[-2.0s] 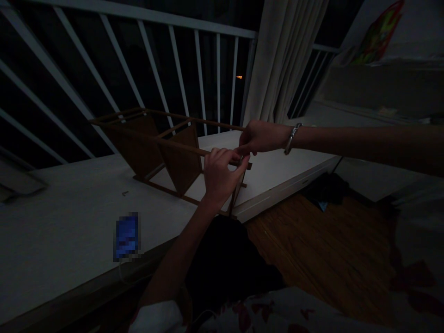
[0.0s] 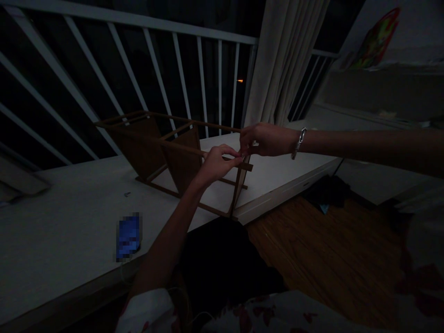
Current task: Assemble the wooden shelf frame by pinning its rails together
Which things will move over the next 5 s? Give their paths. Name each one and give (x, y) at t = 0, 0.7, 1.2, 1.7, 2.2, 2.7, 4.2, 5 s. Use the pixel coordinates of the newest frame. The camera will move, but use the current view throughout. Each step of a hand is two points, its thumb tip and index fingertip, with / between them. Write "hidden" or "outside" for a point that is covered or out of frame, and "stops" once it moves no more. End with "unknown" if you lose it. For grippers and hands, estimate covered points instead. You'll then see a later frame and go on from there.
small metal hex key: (244, 154) (239, 148) (233, 149) (232, 154) (234, 155) (237, 152) (253, 160) (255, 158)

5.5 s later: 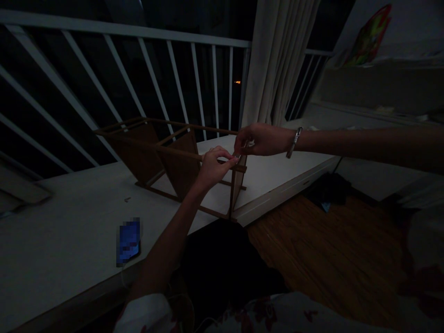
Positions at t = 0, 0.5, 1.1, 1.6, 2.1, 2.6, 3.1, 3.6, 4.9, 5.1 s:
small metal hex key: (237, 155) (229, 151) (225, 155) (231, 159) (235, 159) (237, 159) (239, 156) (232, 150) (237, 157) (238, 159)
right hand: (241, 154)/(238, 154) (236, 153)/(239, 153) (237, 156)/(236, 157) (234, 156)/(233, 158) (238, 158)/(235, 159) (239, 158)/(235, 153) (236, 150)/(242, 151) (235, 153)/(238, 154) (232, 159)/(238, 161) (234, 158)/(236, 160)

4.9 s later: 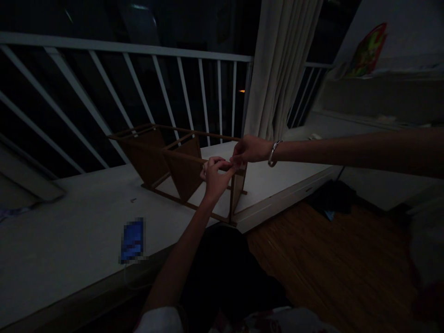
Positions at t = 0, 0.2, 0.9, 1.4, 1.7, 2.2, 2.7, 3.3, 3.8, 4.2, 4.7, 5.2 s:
small metal hex key: (235, 162) (236, 163) (244, 164) (245, 165) (246, 165) (241, 166) stops
right hand: (231, 163)/(236, 165) (232, 162)/(234, 164) (234, 162)/(235, 165) (235, 162)/(236, 164) (235, 163)/(236, 164) (235, 162)/(236, 165) (234, 164)/(236, 166) (234, 161)/(237, 165) (234, 161)/(237, 164) (237, 164)/(236, 164) stops

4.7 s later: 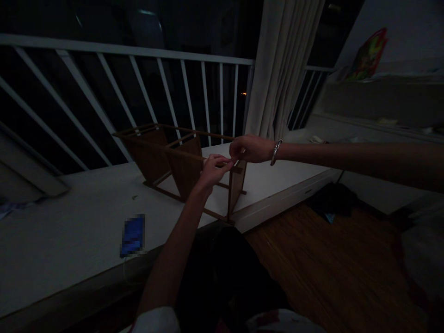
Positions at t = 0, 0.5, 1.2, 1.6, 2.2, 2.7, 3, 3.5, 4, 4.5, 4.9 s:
right hand: (237, 159)/(233, 159) (236, 160)/(234, 158) (235, 161)/(227, 158) (233, 163)/(228, 161) (227, 162)/(230, 162) (227, 166)/(233, 164) (233, 167)/(231, 165) (248, 161)/(235, 159) (241, 158)/(236, 158) (236, 160)/(234, 160) (236, 161)/(233, 160)

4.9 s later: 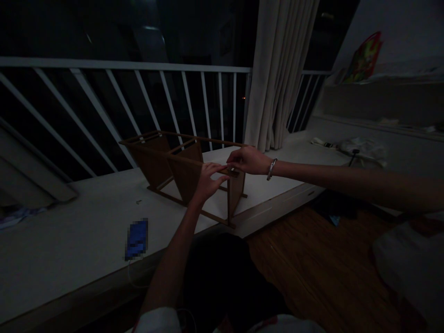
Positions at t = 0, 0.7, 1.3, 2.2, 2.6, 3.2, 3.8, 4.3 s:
right hand: (231, 165)/(229, 164) (231, 167)/(226, 168) (233, 170)/(225, 170) (239, 166)/(229, 163) (236, 162)/(227, 161) (229, 166)/(222, 160) (229, 166)/(220, 164) (230, 172)/(222, 171)

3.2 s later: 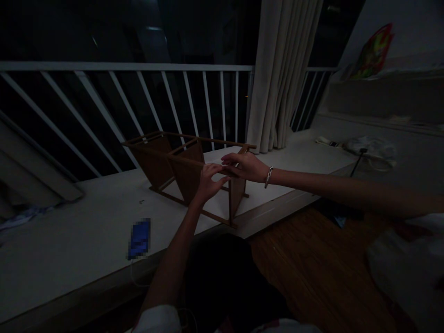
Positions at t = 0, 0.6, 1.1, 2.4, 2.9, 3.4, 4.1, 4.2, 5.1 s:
small metal hex key: (226, 166) (224, 167) (225, 169) (234, 165) (234, 164) (228, 164) (227, 170) (227, 170) (235, 165)
right hand: (229, 168)/(222, 162) (229, 168)/(219, 166) (230, 174)/(221, 173) (244, 166)/(235, 163) (238, 162)/(232, 163) (233, 164)/(226, 164) (234, 172)/(225, 173) (236, 171)/(226, 173) (242, 165)/(234, 163)

